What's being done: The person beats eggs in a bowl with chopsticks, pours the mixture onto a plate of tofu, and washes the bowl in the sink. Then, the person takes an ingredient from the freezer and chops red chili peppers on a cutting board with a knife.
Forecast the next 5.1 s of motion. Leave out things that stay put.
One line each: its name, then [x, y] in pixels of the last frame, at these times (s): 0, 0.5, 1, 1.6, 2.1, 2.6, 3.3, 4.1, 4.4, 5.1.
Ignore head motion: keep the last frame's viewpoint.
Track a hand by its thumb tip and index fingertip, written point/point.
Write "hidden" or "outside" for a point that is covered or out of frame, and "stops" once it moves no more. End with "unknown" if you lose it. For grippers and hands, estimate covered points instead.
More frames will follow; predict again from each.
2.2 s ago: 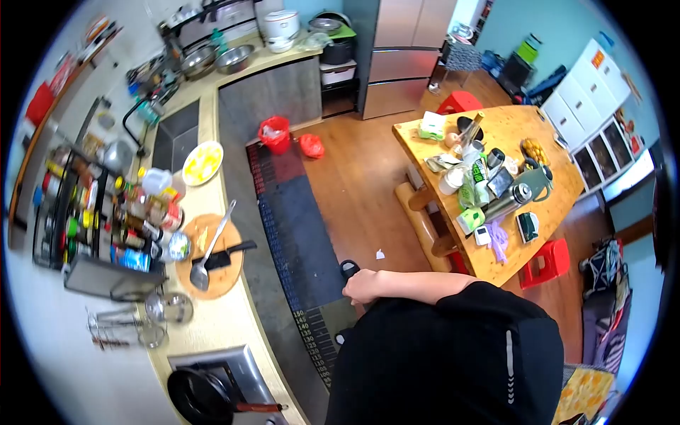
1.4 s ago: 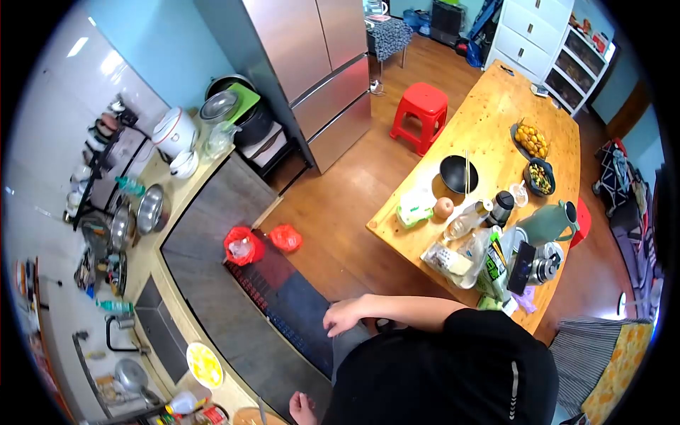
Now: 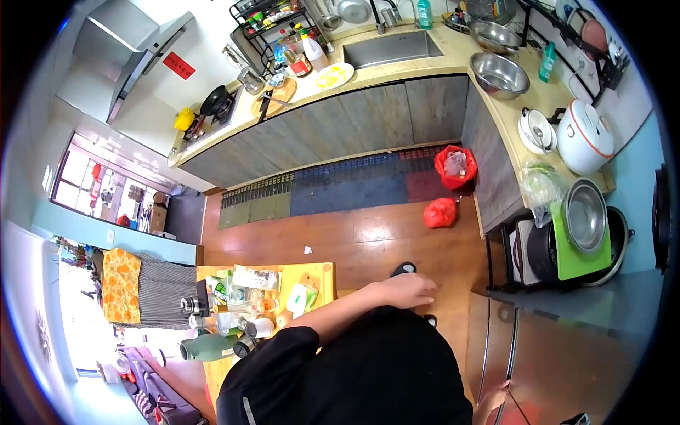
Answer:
freezer drawer: [499, 348] [487, 385] [448, 388] [440, 391] stops
clear plastic bag: hidden hidden [483, 401] [486, 407] [482, 398] [481, 391] [481, 388] [482, 419] [481, 398] [481, 395]
left hand: [430, 303]/[435, 292] [462, 332]/[471, 326] [468, 337]/[474, 334] [472, 329]/[476, 323] [459, 324]/[463, 317] [454, 325]/[458, 317] [453, 322]/[456, 314] [466, 386]/[472, 385] [472, 367]/[467, 366] [476, 354]/[466, 353]
right hand: [508, 379]/[505, 385] [484, 386]/[479, 394] [441, 392]/[437, 399] [490, 397]/[490, 397] [489, 388]/[486, 388] [490, 375]/[487, 375] [485, 380]/[481, 383] [476, 389]/[474, 386] [475, 391]/[474, 389] [480, 386]/[481, 389]

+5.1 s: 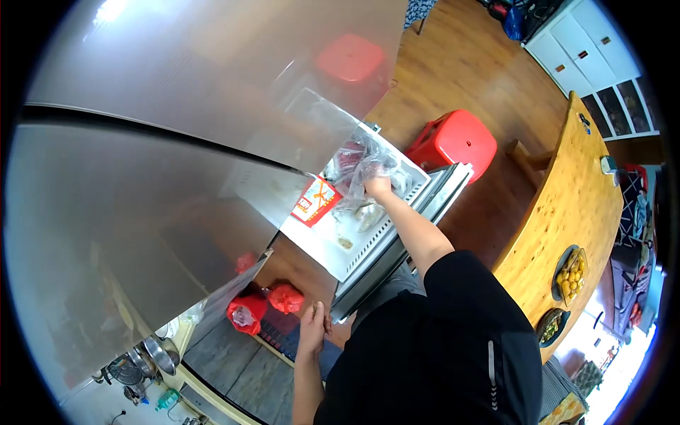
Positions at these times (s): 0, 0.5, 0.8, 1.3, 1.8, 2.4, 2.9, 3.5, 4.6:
freezer drawer: [395, 240] [395, 240] [395, 240] [396, 243] [384, 234] [384, 237] [385, 236] [386, 235] [328, 198]
clear plastic bag: [370, 172] [371, 184] [371, 184] [371, 184] [354, 174] [350, 178] [351, 176] [350, 180] hidden
red chili peppers: [366, 240] [373, 228] [355, 279] [311, 324] [313, 358] [296, 351] [306, 360] [306, 361] [311, 407]
left hand: [319, 302]/[326, 315] [333, 268]/[337, 277] [348, 256]/[360, 260] [302, 311]/[308, 311] [299, 348]/[304, 348] [281, 339]/[287, 337] [290, 351]/[295, 349] [289, 354]/[294, 353] [298, 405]/[300, 402]
right hand: [364, 180]/[366, 172] [393, 229]/[392, 221] [356, 265]/[360, 258] [408, 230]/[410, 236] [348, 163]/[351, 136] [408, 185]/[411, 175] [373, 178]/[374, 153] [374, 207]/[371, 187] [349, 163]/[344, 172]

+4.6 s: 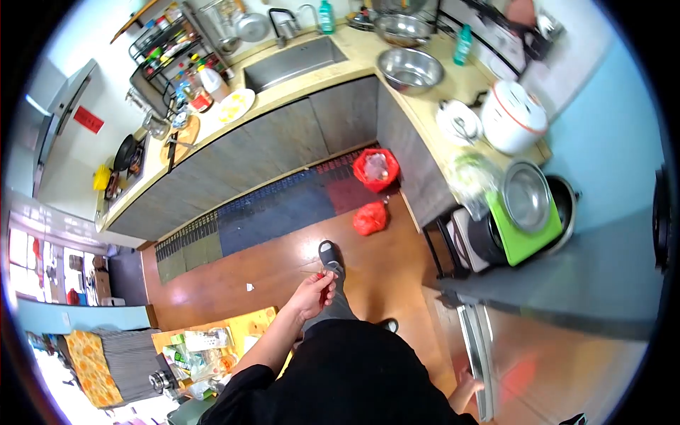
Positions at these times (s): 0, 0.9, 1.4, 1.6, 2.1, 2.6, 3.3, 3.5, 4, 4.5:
red chili peppers: [324, 291] [268, 86] [296, 54] [297, 53] [298, 51] [298, 52] [301, 52] hidden hidden hidden
left hand: [330, 273]/[334, 278] [265, 78]/[269, 80] [295, 49]/[298, 50] [297, 48]/[301, 48] [296, 45]/[304, 48] [298, 48]/[302, 49] [302, 48]/[305, 47] [305, 54]/[308, 54] [289, 70]/[290, 73] [296, 59]/[301, 60]
right hand: [487, 381]/[480, 370] [323, 49]/[323, 53] [287, 32]/[284, 30] [290, 36]/[286, 33] [288, 37]/[285, 34] [288, 39]/[287, 37] [288, 39]/[287, 38] [287, 36]/[286, 36] [332, 49]/[331, 49] [299, 51]/[298, 53]

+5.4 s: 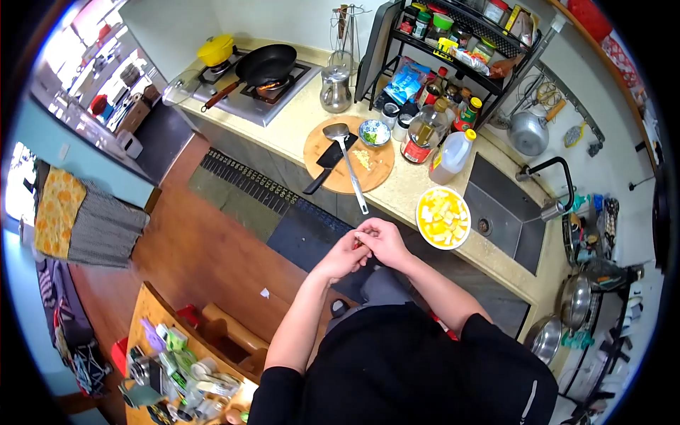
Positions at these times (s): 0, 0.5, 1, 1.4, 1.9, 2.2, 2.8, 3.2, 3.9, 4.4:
red chili peppers: hidden [324, 175] [325, 149] [315, 136] [310, 144] [330, 149] [325, 150] [323, 150] [325, 153] [328, 156]
left hand: [371, 244]/[372, 239] [327, 175]/[331, 181] [332, 148]/[330, 153] [316, 136]/[318, 144] [310, 150]/[308, 156] [315, 149]/[312, 153] [328, 151]/[325, 155] [333, 143]/[328, 150] [334, 156]/[328, 160] [330, 168]/[329, 167]
right hand: [358, 235]/[358, 234] [331, 170]/[329, 171] [335, 145]/[335, 151] [333, 143]/[331, 143] [321, 139]/[315, 145] [345, 143]/[342, 153] [339, 145]/[335, 155] [337, 143]/[334, 152] [359, 155]/[351, 153] [340, 148]/[340, 153]

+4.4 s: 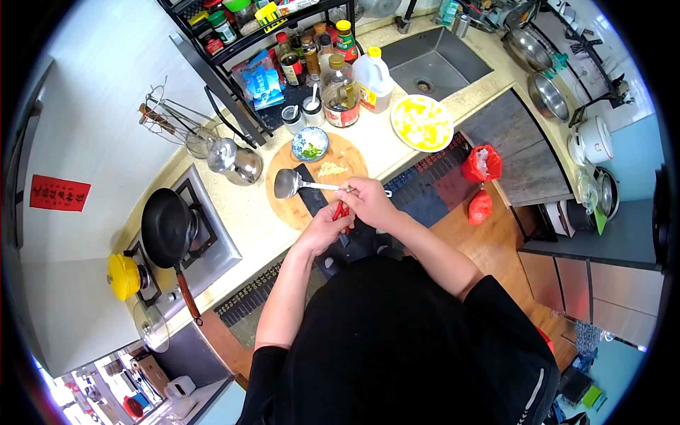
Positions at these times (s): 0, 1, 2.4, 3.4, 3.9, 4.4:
red chili peppers: [341, 212] [357, 211] [303, 254] [239, 292] [259, 279] [303, 216]
metal spatula: [314, 186] [314, 186] [318, 184] [270, 209] stops
left hand: [355, 216]/[353, 216] [357, 195]/[359, 202] [293, 244]/[301, 246] [242, 286]/[248, 290] [265, 275]/[268, 272] [302, 217]/[302, 212]
right hand: [340, 195]/[343, 198] [363, 192]/[367, 195] [373, 195]/[375, 183] [261, 247]/[265, 252] [317, 221]/[323, 213] [348, 216]/[348, 212]

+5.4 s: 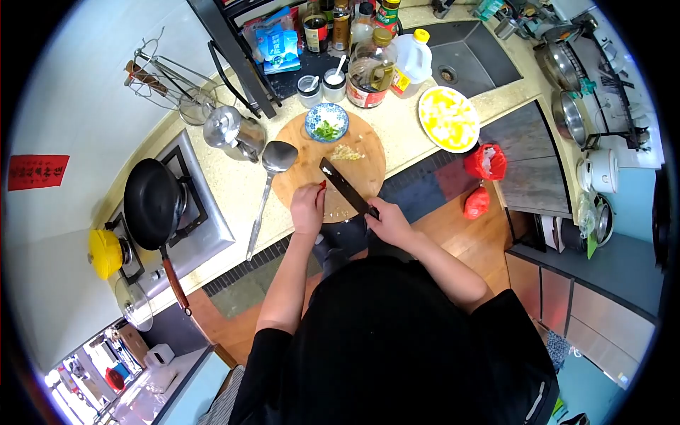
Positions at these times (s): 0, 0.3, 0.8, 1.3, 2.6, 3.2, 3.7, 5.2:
red chili peppers: [322, 186] [329, 184] [338, 185] [338, 185] [321, 189] [324, 188] [323, 187] [328, 176]
black cleaver knife: [344, 187] [355, 187] [466, 175] [473, 180] [327, 184] [325, 178] stops
left hand: [324, 191]/[320, 187] [329, 190]/[327, 182] [445, 146]/[464, 137] [428, 166]/[429, 163] [322, 195]/[316, 186] [326, 193]/[320, 184] [325, 194]/[325, 191] [329, 186]/[325, 188]
right hand: [368, 215]/[368, 205] [376, 219]/[375, 215] [469, 201]/[471, 197] [476, 210]/[477, 205] [356, 202]/[358, 198] [358, 198]/[360, 194] [357, 201]/[357, 198] [357, 199]/[356, 192]

